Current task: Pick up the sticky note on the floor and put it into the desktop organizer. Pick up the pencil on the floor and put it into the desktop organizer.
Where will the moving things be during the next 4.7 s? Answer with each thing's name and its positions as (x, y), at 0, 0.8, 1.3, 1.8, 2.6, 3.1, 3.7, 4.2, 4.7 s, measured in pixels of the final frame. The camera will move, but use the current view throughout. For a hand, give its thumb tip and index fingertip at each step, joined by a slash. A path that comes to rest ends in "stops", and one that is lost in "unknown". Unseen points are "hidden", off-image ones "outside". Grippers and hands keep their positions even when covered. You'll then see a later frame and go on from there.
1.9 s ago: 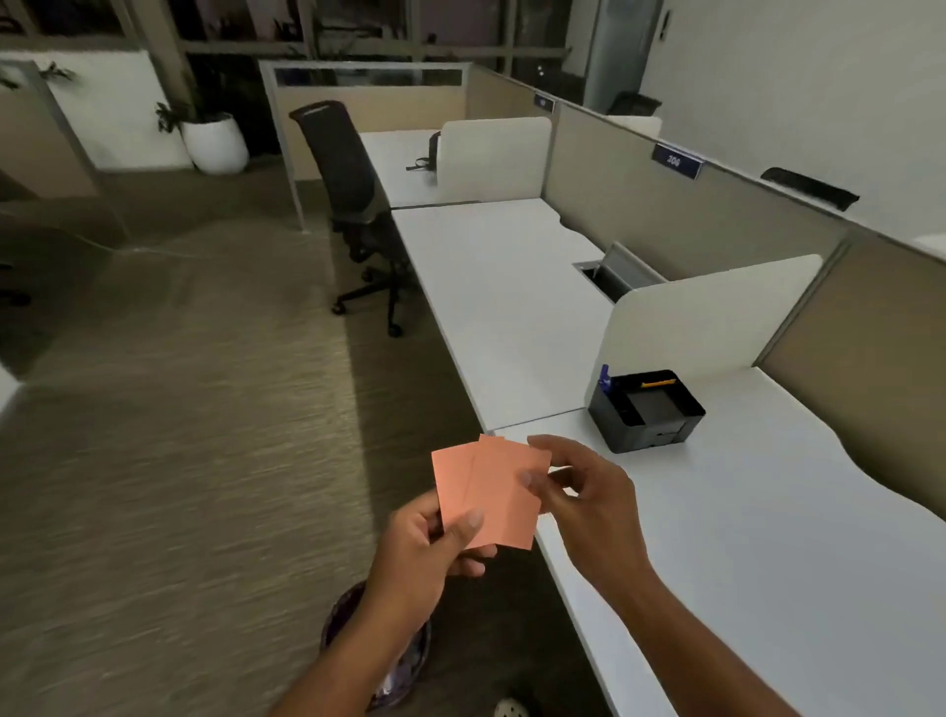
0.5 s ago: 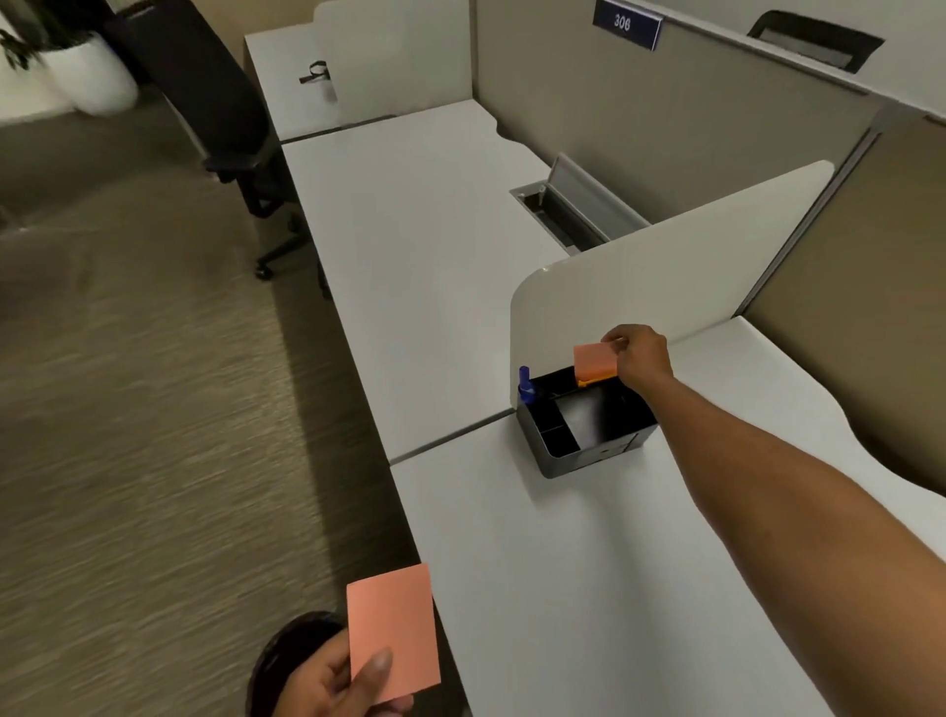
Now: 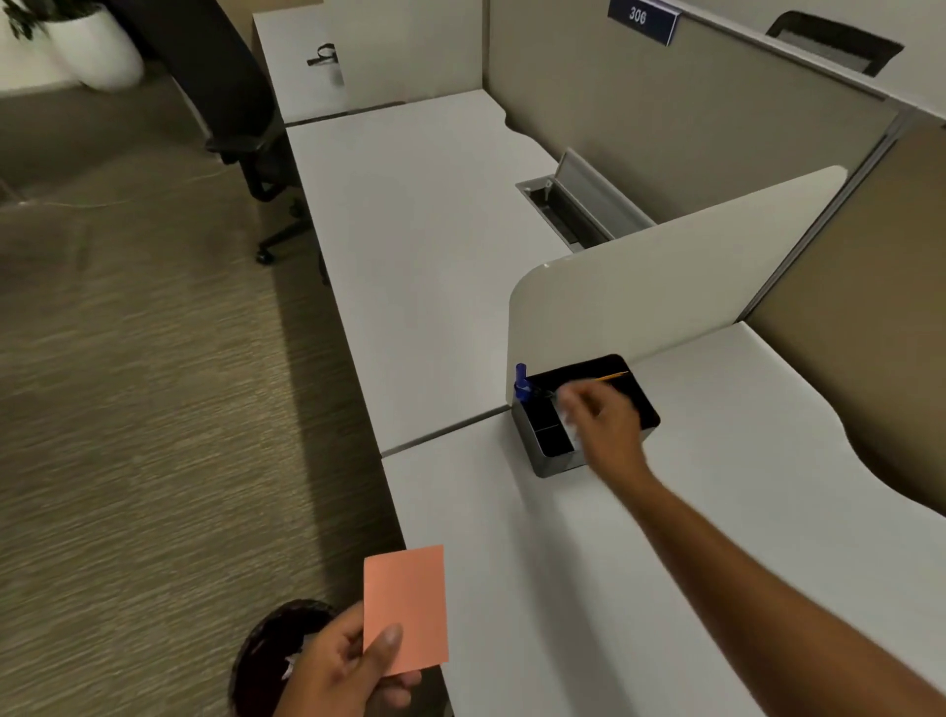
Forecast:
orange sticky note: (405, 609) (601, 345) (590, 370) hidden hidden hidden hidden hidden hidden
left hand: (399, 627)/(396, 598) (437, 636)/(438, 601) (396, 669)/(395, 631) (341, 607)/(342, 576) outside outside outside outside outside
right hand: (564, 398)/(558, 402) (631, 331)/(621, 323) (623, 355)/(607, 340) (413, 499)/(411, 470) outside outside outside outside outside

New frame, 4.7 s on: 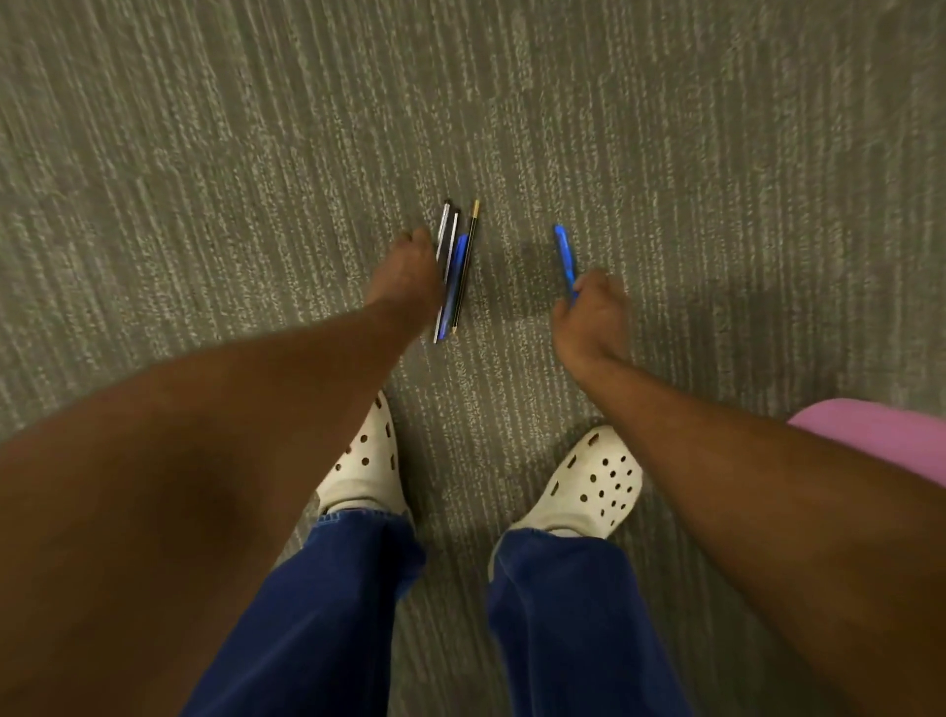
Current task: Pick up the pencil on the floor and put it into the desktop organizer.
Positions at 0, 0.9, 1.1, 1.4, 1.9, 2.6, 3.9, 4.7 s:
black pencil with yellow end: (466, 265) (477, 279) (508, 294) (512, 308) hidden hidden hidden hidden
black and silver striped pencil: (440, 248) (435, 264) (442, 251) (459, 254) hidden hidden hidden hidden
black and silver striped pencil: (446, 275) (435, 260) (441, 258) (444, 273) hidden hidden hidden hidden
left hand: (426, 275)/(423, 246) (438, 295)/(424, 292) (440, 291)/(421, 282) (458, 297)/(470, 306) unknown
right hand: (566, 301)/(580, 292) (468, 293)/(484, 301) (498, 309)/(509, 322) (494, 328)/(500, 335) outside unknown

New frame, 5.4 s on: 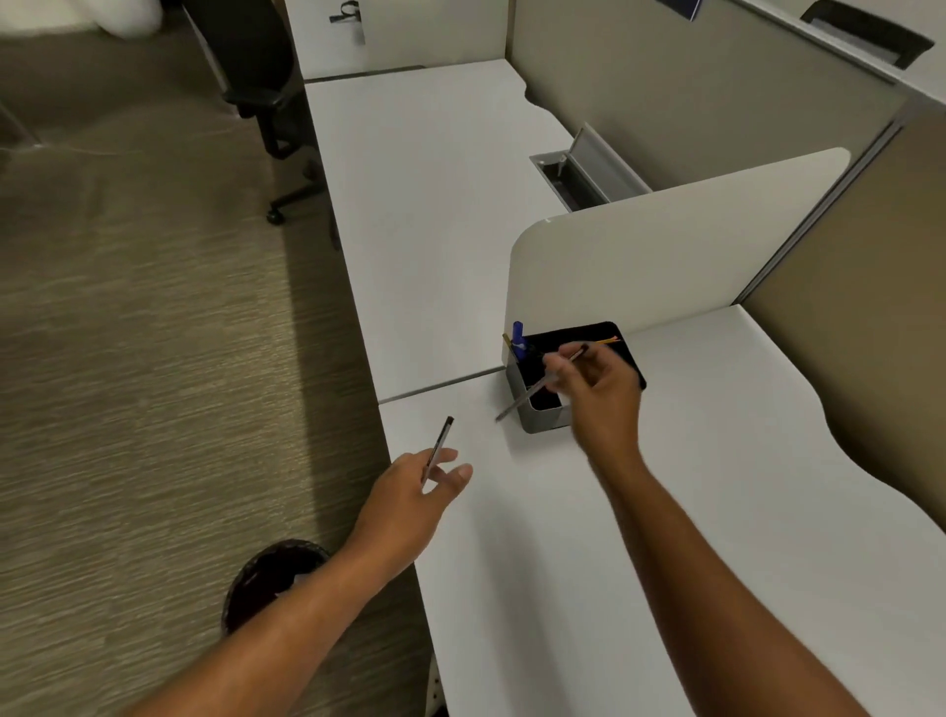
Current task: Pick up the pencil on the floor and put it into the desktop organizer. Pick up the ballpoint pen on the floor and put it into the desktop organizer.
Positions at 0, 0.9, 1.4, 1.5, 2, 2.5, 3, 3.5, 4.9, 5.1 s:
black and silver striped pencil: (542, 383) (519, 370) hidden hidden hidden hidden hidden hidden hidden hidden
black and silver striped pencil: (433, 458) (428, 428) (464, 407) (496, 392) (537, 370) (542, 342) (525, 368) hidden hidden hidden
left hand: (465, 460)/(458, 446) (454, 430)/(457, 426) (481, 435)/(467, 397) (473, 444)/(452, 393) (434, 453)/(410, 398) (432, 459)/(408, 407) (437, 464)/(413, 412) (279, 481)/(247, 432) outside outside
right hand: (554, 360)/(557, 359) (516, 344)/(514, 351) (468, 389)/(471, 383) (508, 361)/(515, 353) (536, 359)/(539, 350) (548, 325)/(552, 319) (524, 370)/(526, 363) (334, 476)/(333, 453) outside outside

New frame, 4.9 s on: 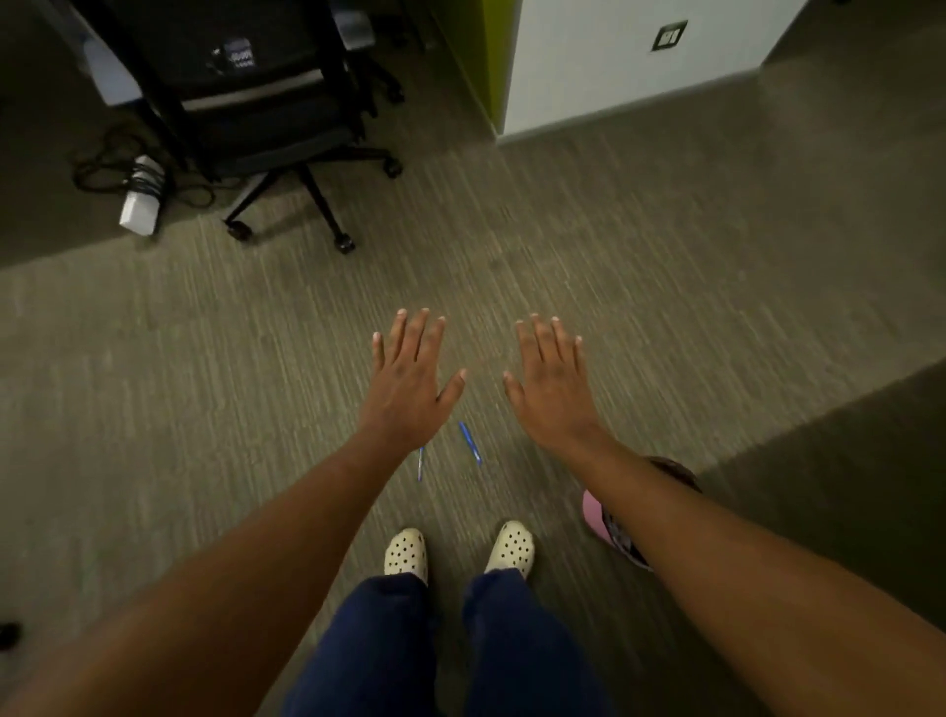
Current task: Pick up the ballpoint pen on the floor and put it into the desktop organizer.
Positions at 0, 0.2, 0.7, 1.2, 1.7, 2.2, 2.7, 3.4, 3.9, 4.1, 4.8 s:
clear ballpoint pen with blue cap: (421, 461) (421, 461) (421, 461) (422, 445) (422, 461) (442, 427) (556, 363) outside outside outside outside
solid blue ballpoint pen: (470, 442) (470, 442) (470, 442) (470, 442) (465, 435) (471, 426) (589, 371) outside outside outside outside
left hand: (463, 370)/(437, 321) (446, 401)/(425, 361) (434, 464)/(423, 439) (426, 460)/(421, 452) (426, 466)/(425, 470) (445, 423)/(446, 418) (559, 357)/(557, 342) outside outside outside outside
right hand: (509, 373)/(526, 325) (488, 392)/(507, 353) (464, 450)/(475, 428) (472, 463)/(480, 448) (465, 444)/(472, 433) (471, 437)/(477, 392) (585, 369)/(609, 317) outside unknown

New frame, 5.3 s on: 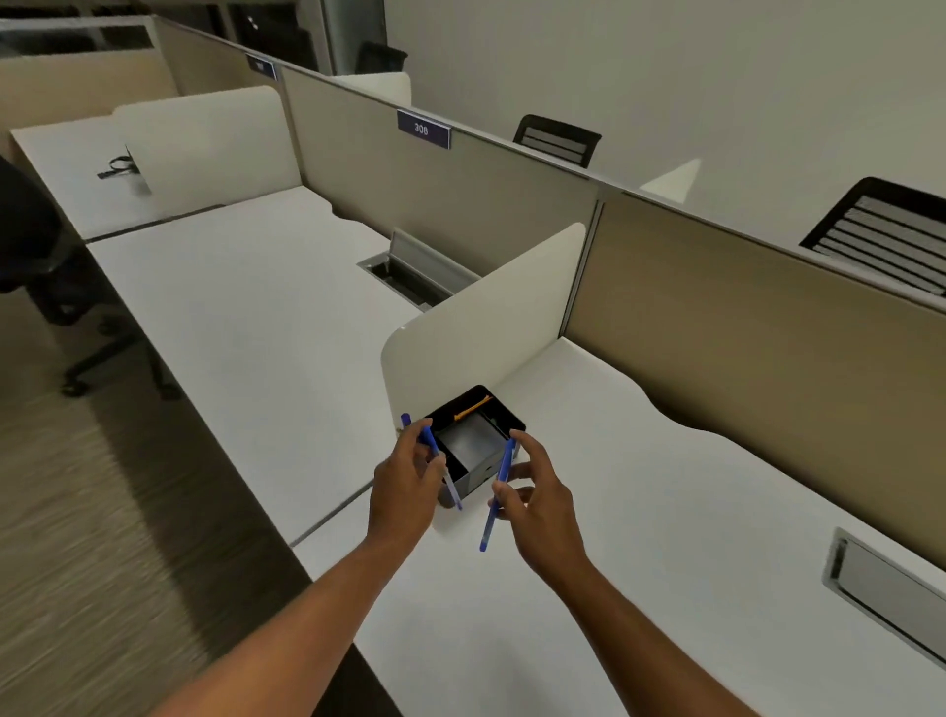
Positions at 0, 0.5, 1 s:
solid blue ballpoint pen: (497, 494) (509, 494) (470, 452)
left hand: (438, 453)/(430, 425) (437, 457)/(435, 458) (404, 477)/(410, 463)
right hand: (493, 478)/(509, 431) (507, 483)/(524, 440) (473, 447)/(485, 418)

